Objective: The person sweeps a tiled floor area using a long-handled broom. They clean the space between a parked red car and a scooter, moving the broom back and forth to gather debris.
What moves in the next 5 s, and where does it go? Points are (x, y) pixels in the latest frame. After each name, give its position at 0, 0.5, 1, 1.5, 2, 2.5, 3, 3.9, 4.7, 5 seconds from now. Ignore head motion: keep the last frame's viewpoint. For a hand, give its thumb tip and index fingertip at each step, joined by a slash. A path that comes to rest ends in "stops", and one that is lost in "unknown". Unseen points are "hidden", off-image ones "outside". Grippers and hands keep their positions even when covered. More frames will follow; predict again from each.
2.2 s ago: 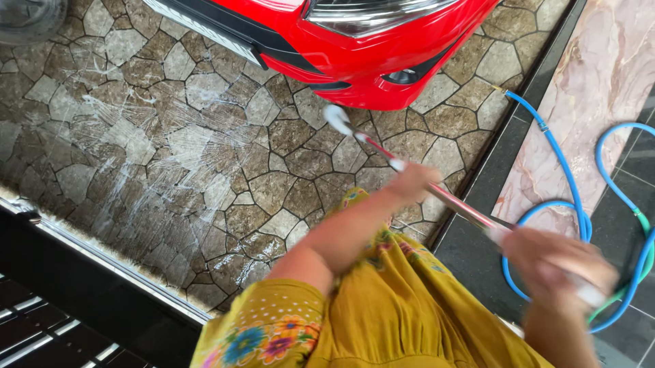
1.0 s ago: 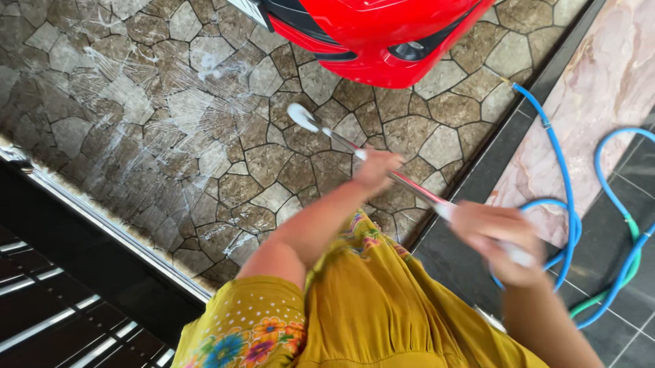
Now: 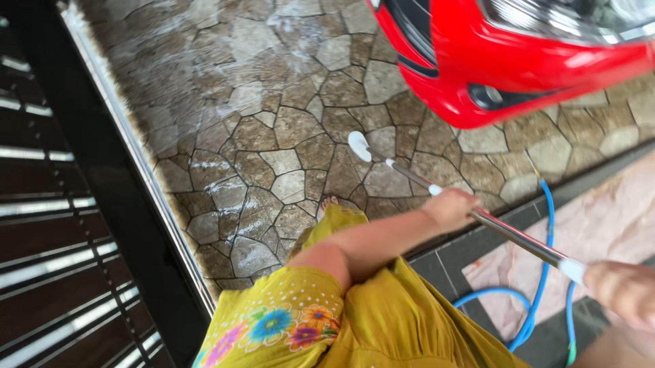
long-handled scrub broom with white head: (471, 212) (322, 187) (398, 138) (428, 96) (320, 142) (408, 64) (296, 123) (255, 111) (175, 108) (204, 40)
left hand: (469, 213)/(464, 206) (337, 187)/(339, 180) (403, 153)/(404, 139) (434, 97)/(428, 98) (330, 148)/(328, 141) (414, 74)/(412, 68) (313, 134)/(315, 124) (279, 116)/(277, 110) (216, 119)/(207, 115) (250, 54)/(250, 62)
right hand: (584, 292)/(564, 280) (402, 194)/(397, 194) (480, 113)/(467, 116) (600, 39)/(590, 43) (395, 111)/(389, 113) (530, 17)/(532, 26) (340, 94)/(326, 94) (270, 80)/(274, 88) (162, 66)/(167, 72) outside

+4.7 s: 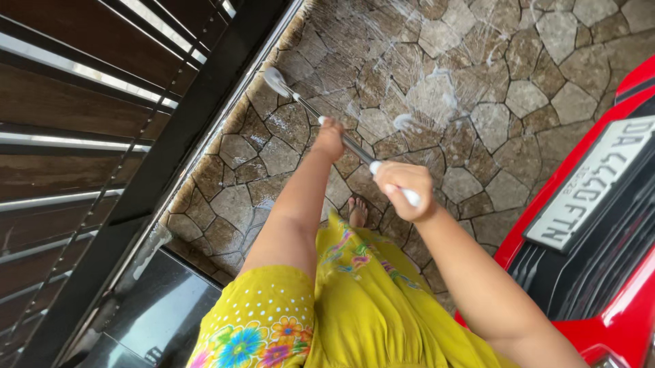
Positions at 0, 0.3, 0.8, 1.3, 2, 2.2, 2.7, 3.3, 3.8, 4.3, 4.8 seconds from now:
long-handled scrub broom with white head: (344, 138) (431, 181) (337, 131) (372, 173) (369, 215) (298, 195) (361, 258) (359, 265) (263, 229) (327, 275) (316, 283)
left hand: (347, 144)/(347, 134) (432, 177)/(423, 177) (343, 141)/(342, 128) (374, 176)/(374, 169) (378, 206)/(375, 203) (315, 187)/(315, 179) (373, 240)/(372, 235) (373, 247)/(367, 243) (292, 211)/(291, 207) (345, 253)/(348, 246) (344, 249)/(340, 250)
right hand: (392, 185)/(388, 185) (591, 262)/(549, 256) (399, 168)/(391, 173) (448, 231)/(436, 225) (453, 301)/(437, 287) (343, 264)/(343, 259) outside/(434, 354) outside (288, 312)/(295, 301) outside outside

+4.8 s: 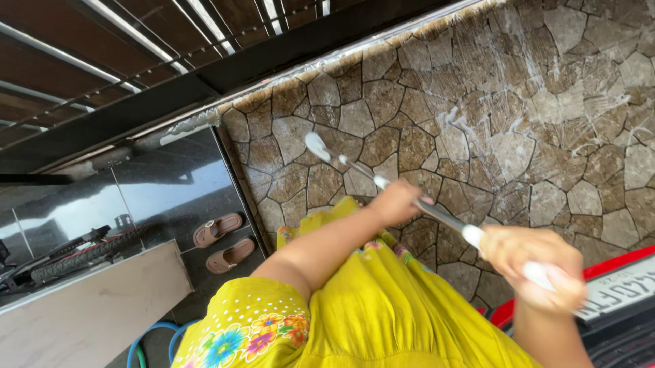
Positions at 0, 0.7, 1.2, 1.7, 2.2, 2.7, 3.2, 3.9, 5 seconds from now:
long-handled scrub broom with white head: (418, 202) (357, 184) (345, 203) (356, 263) (281, 190) (278, 224) (281, 248) (270, 217) outside
left hand: (422, 204)/(416, 204) (369, 179)/(363, 179) (359, 187)/(350, 189) (377, 238)/(364, 243) (311, 179)/(303, 176) (309, 209)/(305, 209) (320, 233)/(310, 235) (292, 203)/(290, 200) outside
right hand: (539, 278)/(522, 276) (417, 240)/(413, 242) (405, 255)/(398, 257) (434, 361)/(425, 349) (295, 262)/(302, 260) (281, 305)/(297, 306) (292, 344)/(312, 341) (286, 297)/(296, 294) outside

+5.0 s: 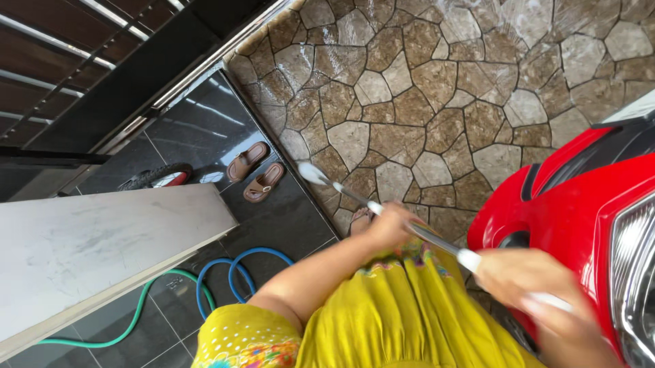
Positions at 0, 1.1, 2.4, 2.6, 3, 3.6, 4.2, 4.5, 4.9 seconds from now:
long-handled scrub broom with white head: (411, 227) (446, 268) (499, 287) (510, 288) (414, 194) (483, 129) (514, 207) (547, 238) (509, 306)
left hand: (410, 235)/(418, 222) (420, 261)/(436, 255) (473, 274)/(490, 273) (483, 275)/(496, 273) (401, 198)/(412, 193) (462, 148)/(470, 147) (495, 216)/(510, 213) (520, 231)/(529, 227) (480, 282)/(491, 275)
right hand: (529, 312)/(527, 305) outside outside outside (522, 260)/(515, 262) (560, 183)/(564, 189) (654, 324)/(647, 330) outside outside

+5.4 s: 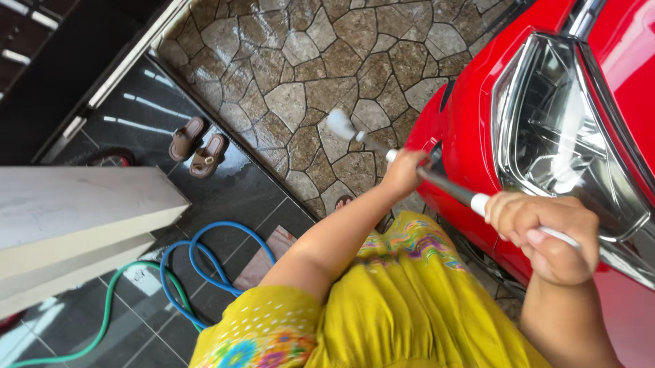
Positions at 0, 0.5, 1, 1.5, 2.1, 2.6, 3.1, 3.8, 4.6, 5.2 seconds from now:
long-handled scrub broom with white head: (426, 173) (420, 201) (489, 233) (448, 225) (471, 262) (547, 339) (491, 304) (477, 307) (444, 291) (516, 352)
left hand: (426, 169)/(426, 164) (413, 192)/(422, 181) (461, 219)/(466, 211) (434, 205)/(430, 200) (453, 233)/(454, 226) (521, 301)/(516, 295) (462, 265)/(461, 259) (436, 267)/(436, 257) (429, 263)/(424, 253) (483, 287)/(477, 294)
right hand: (537, 242)/(530, 244) (504, 292)/(506, 293) outside/(650, 361) (548, 313)/(538, 310) outside/(561, 356) outside outside outside (526, 366)/(522, 361) outside

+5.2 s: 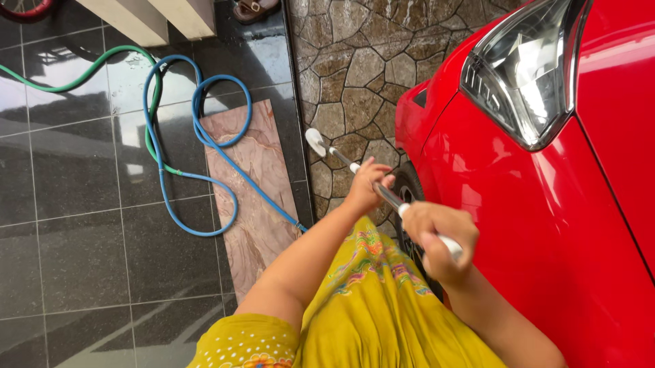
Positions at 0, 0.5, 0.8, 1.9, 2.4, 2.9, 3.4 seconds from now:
long-handled scrub broom with white head: (379, 188) (395, 215) (387, 192) (415, 220) (387, 214) (437, 282) (428, 277)
left hand: (390, 180)/(381, 185) (403, 209)/(390, 212) (402, 191)/(390, 194) (430, 224)/(417, 221) (392, 205)/(389, 204) (443, 266)/(434, 263) (433, 260)/(419, 258)
right hand: (426, 237)/(428, 242) (458, 274)/(461, 276) (450, 241)/(450, 244) (454, 298)/(447, 291) (421, 289)/(418, 289) outside outside

